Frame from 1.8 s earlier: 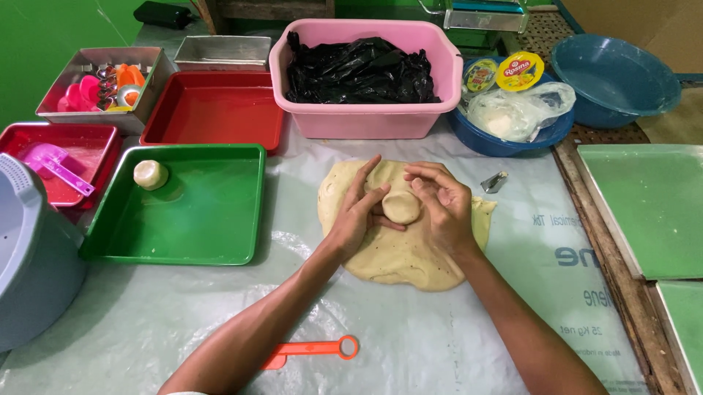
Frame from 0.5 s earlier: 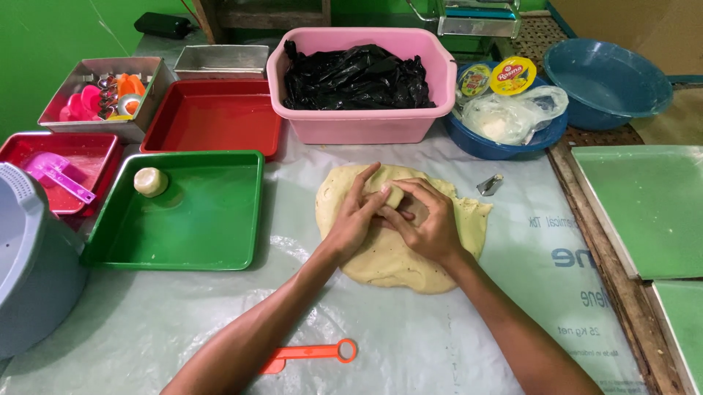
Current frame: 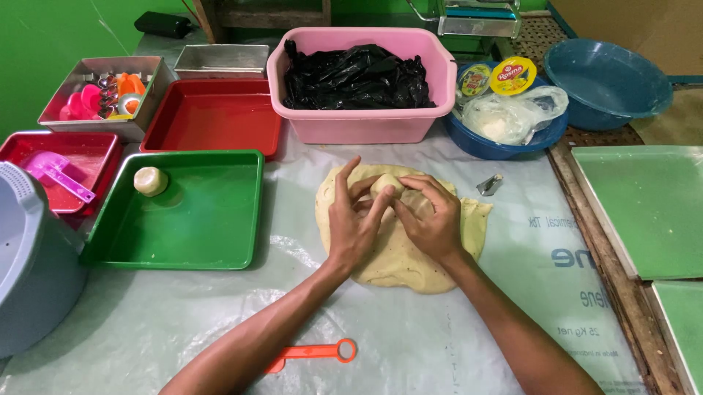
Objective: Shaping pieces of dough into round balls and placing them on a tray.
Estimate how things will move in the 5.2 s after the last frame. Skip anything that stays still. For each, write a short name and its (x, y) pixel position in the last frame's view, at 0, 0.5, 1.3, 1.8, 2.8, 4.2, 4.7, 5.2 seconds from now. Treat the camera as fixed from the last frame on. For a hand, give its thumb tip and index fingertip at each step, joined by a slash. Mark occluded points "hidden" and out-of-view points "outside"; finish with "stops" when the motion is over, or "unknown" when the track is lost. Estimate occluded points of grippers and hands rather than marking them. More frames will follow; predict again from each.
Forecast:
small dough ball: (387, 187) (385, 189) (386, 196) (387, 195) (392, 197) (411, 227) (331, 230) (359, 235)
left hand: (393, 193)/(356, 158) (388, 193)/(352, 151) (391, 192)/(353, 149) (377, 181)/(344, 154) (380, 182)/(354, 153) (367, 288)/(367, 263) (334, 232)/(339, 221) (359, 247)/(358, 234)
right hand: (392, 197)/(398, 182) (391, 197)/(398, 186) (388, 198)/(396, 185) (387, 200)/(395, 206) (391, 197)/(397, 197) (419, 180)/(418, 212) (351, 219)/(339, 217) (255, 301)/(254, 288)

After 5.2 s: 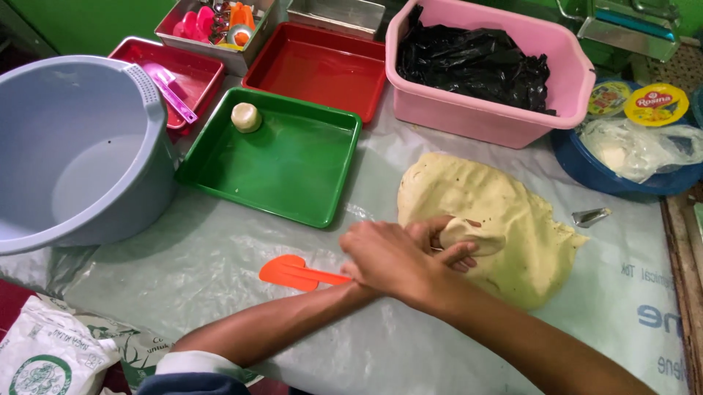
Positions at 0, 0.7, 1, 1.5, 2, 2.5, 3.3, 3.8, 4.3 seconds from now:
small dough ball: (470, 236) (463, 250) (470, 253) (510, 242) (556, 230) (519, 242) (481, 234) (595, 243) (524, 238)
orange plastic spatula: (314, 275) (290, 270) (224, 241) (230, 238) stops
left hand: (468, 247)/(466, 234) (475, 264)/(474, 242) (473, 259)/(475, 239) (433, 238)/(425, 201) (538, 244)/(511, 162) (532, 184)/(537, 177) (479, 171)/(487, 185) (532, 175)/(507, 164) (497, 224)/(506, 165)
right hand: (353, 266)/(353, 254) (312, 280)/(311, 270) (240, 255)/(239, 244) (369, 207)/(367, 198) (558, 198)/(550, 213) (540, 220)/(519, 239) (522, 251)/(519, 206) (585, 207)/(557, 232) (531, 238)/(534, 159)

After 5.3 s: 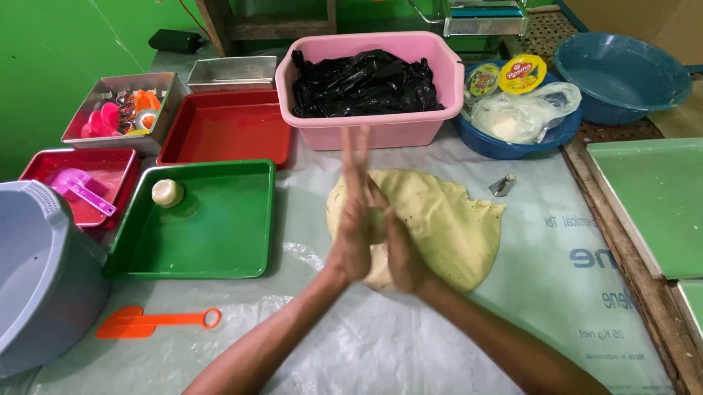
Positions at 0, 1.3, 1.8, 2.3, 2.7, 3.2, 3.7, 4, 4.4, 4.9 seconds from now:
small dough ball: (376, 225) (393, 225) (420, 222) (379, 202) (375, 202) (370, 202) (381, 204) (386, 203) (391, 209) (388, 209)
left hand: (369, 195)/(345, 129) (392, 253)/(371, 146) (446, 276)/(401, 170) (387, 195)/(341, 145) (374, 199)/(338, 141) (354, 168)/(331, 159) (392, 195)/(356, 166) (398, 208)/(363, 167) (391, 202)/(371, 173) (396, 218)/(372, 173)
right hand: (397, 210)/(380, 180) (413, 192)/(385, 156) (453, 175)/(413, 135) (434, 186)/(391, 141) (392, 200)/(363, 174) (358, 223)/(363, 185) (367, 224)/(366, 179) (374, 219)/(379, 189) (369, 219)/(371, 192) (382, 220)/(373, 193)

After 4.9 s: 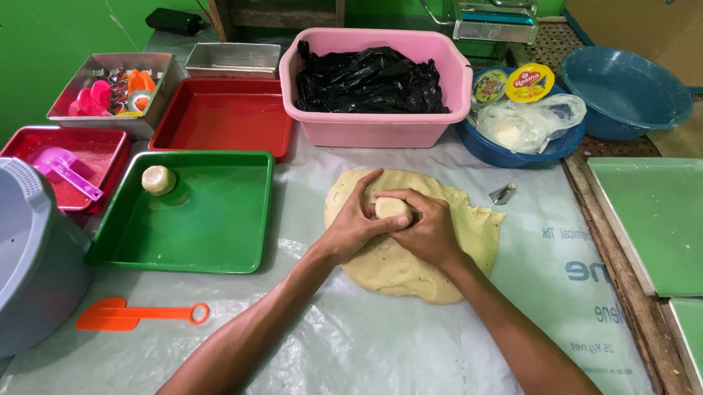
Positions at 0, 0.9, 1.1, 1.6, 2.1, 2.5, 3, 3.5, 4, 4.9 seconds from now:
small dough ball: (392, 211) (402, 219) (407, 213) (393, 211) (395, 213) (400, 218) (392, 216) (382, 211) (377, 215) (377, 215)
left hand: (400, 221)/(377, 173) (402, 217)/(380, 174) (405, 220)/(381, 175) (395, 209)/(377, 173) (402, 225)/(381, 173) (402, 223)/(381, 173) (388, 199)/(379, 174) (398, 216)/(383, 171) (405, 230)/(386, 171) (403, 232)/(384, 172)
right hand: (386, 221)/(379, 194) (382, 225)/(379, 208) (387, 223)/(388, 208) (377, 230)/(375, 198) (381, 229)/(380, 204) (378, 227)/(378, 212) (369, 242)/(371, 197) (372, 230)/(374, 194) (383, 216)/(369, 205) (384, 215)/(367, 198)

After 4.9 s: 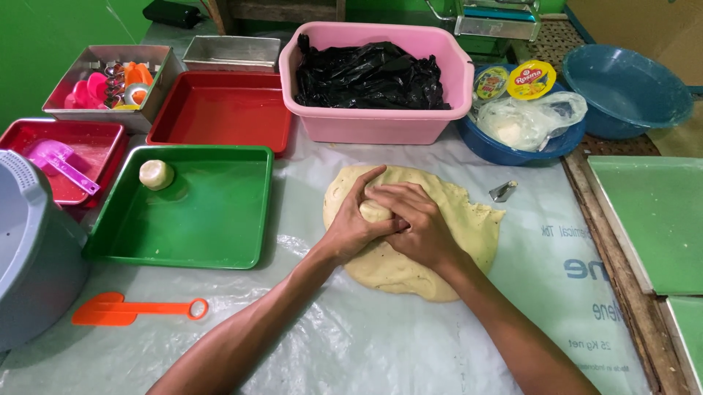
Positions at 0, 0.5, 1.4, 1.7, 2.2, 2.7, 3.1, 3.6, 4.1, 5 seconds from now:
small dough ball: (376, 211) (375, 210) (374, 210) (383, 203) (386, 211) (390, 212) (397, 216) (382, 194) (397, 205) (379, 189)
left hand: (402, 229)/(383, 167) (402, 227)/(386, 168) (377, 191)/(372, 161) (376, 187)/(360, 166) (392, 207)/(366, 162) (396, 213)/(370, 171) (402, 220)/(378, 169) (367, 174)/(369, 166) (396, 202)/(376, 165) (380, 187)/(358, 158)
right hand: (383, 211)/(366, 194) (375, 217)/(362, 197) (360, 230)/(367, 189) (369, 221)/(383, 188) (369, 227)/(370, 195) (369, 226)/(373, 201) (372, 229)/(374, 206) (373, 210)/(383, 181) (407, 181)/(401, 175) (381, 206)/(387, 170)

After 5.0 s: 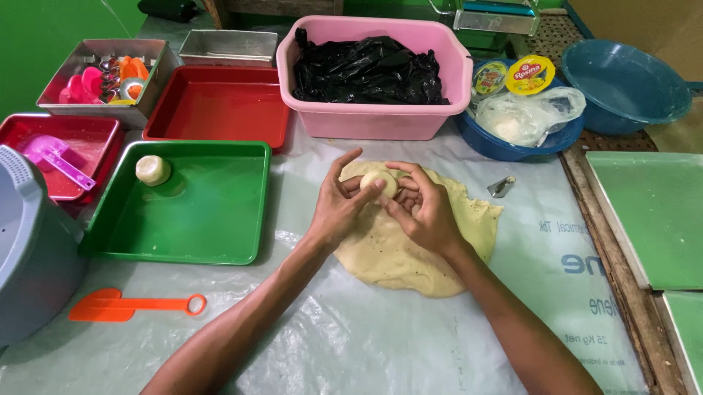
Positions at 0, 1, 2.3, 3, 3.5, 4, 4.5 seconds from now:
small dough ball: (378, 185) (396, 210) (395, 212) (377, 185) (199, 149) (168, 170) (155, 180)
left hand: (379, 184)/(357, 155) (398, 219)/(369, 162) (404, 220)/(377, 172) (331, 171)/(342, 164) (339, 217)/(339, 180) (356, 217)/(364, 205) (349, 220)/(354, 195)
right hand: (380, 203)/(386, 166) (368, 225)/(371, 187) (367, 226)/(373, 205) (364, 204)/(367, 159) (202, 186)/(176, 136) (169, 186)/(165, 162) (156, 188)/(149, 164)

